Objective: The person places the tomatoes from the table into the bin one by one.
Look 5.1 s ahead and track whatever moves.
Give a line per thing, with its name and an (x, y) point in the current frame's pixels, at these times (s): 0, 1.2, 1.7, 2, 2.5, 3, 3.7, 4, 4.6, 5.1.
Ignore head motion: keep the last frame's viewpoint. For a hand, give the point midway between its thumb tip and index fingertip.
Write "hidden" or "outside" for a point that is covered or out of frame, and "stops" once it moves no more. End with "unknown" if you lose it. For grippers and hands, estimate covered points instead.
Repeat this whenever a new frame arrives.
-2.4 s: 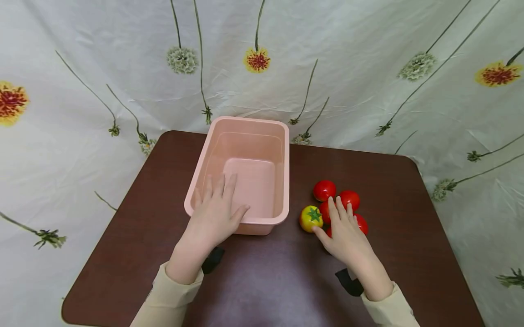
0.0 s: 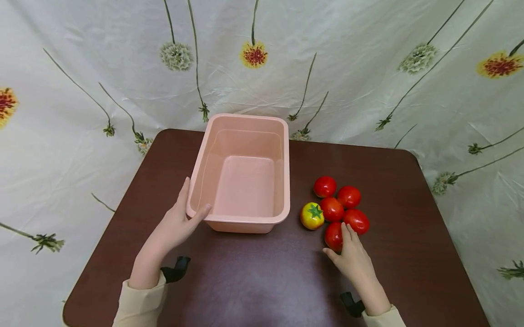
red tomato: (335, 236) (336, 238) (337, 238) (338, 237) (334, 233) (333, 217) (324, 195) (316, 186) (297, 177) (276, 177)
right hand: (324, 237) (324, 236) (327, 236) (328, 234) (323, 231) (322, 214) (313, 193) (305, 184) (286, 176) (265, 178)

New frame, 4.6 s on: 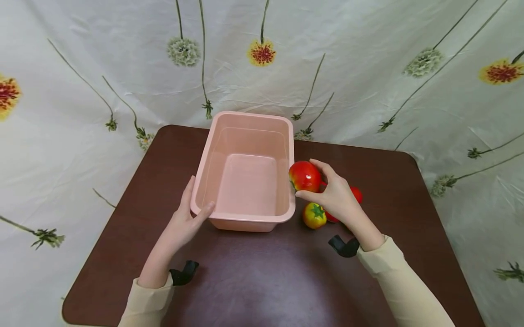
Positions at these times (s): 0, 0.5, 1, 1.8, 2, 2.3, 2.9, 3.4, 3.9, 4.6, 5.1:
red tomato: (305, 177) (284, 176) (271, 182) (265, 193) (264, 196) (262, 211) stops
right hand: (293, 176) (272, 177) (258, 183) (254, 193) (254, 194) (255, 192) (279, 180) (301, 184) (328, 197) (343, 205) (348, 208)

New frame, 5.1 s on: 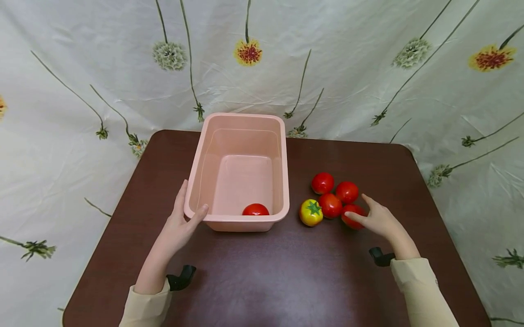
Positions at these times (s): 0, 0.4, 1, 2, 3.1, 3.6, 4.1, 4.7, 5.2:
red tomato: (353, 217) (353, 217) (353, 217) (354, 216) (353, 216) (355, 215) (357, 204) (337, 187) (328, 177)
right hand: (343, 204) (345, 208) (345, 212) (344, 216) (343, 217) (344, 216) (345, 204) (328, 188) (319, 179)

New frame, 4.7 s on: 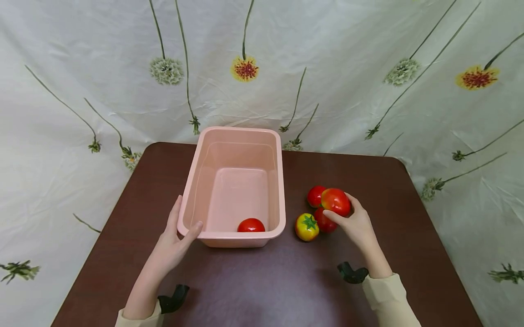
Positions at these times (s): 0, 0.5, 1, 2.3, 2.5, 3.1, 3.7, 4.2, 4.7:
red tomato: (336, 203) (326, 194) (317, 186) (268, 175) (263, 177) (259, 190) (225, 191) stops
right hand: (325, 200) (316, 192) (306, 185) (256, 175) (252, 178) (249, 188) (250, 188) (274, 175) (293, 180)

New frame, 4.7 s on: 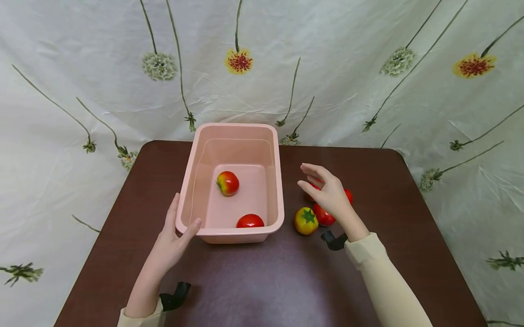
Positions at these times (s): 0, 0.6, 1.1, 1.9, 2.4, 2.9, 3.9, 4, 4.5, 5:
red and yellow tomato with green stem: (306, 221) (306, 221) (306, 221) (300, 222) (297, 223) (294, 224) (298, 220) (299, 219) (303, 207) (303, 190)
right hand: (290, 174) (295, 195) (294, 205) (292, 217) (286, 221) (283, 224) (286, 223) (287, 220) (291, 212) (292, 192)

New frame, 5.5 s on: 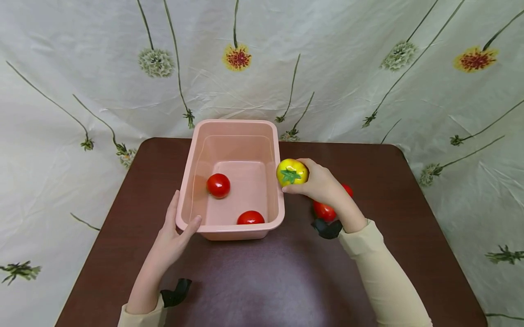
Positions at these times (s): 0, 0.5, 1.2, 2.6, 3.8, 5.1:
red and yellow tomato with green stem: (292, 174) (276, 171) (254, 177) (254, 169) stops
right hand: (279, 175) (263, 171) (242, 179) (249, 175) (299, 189) (311, 205)

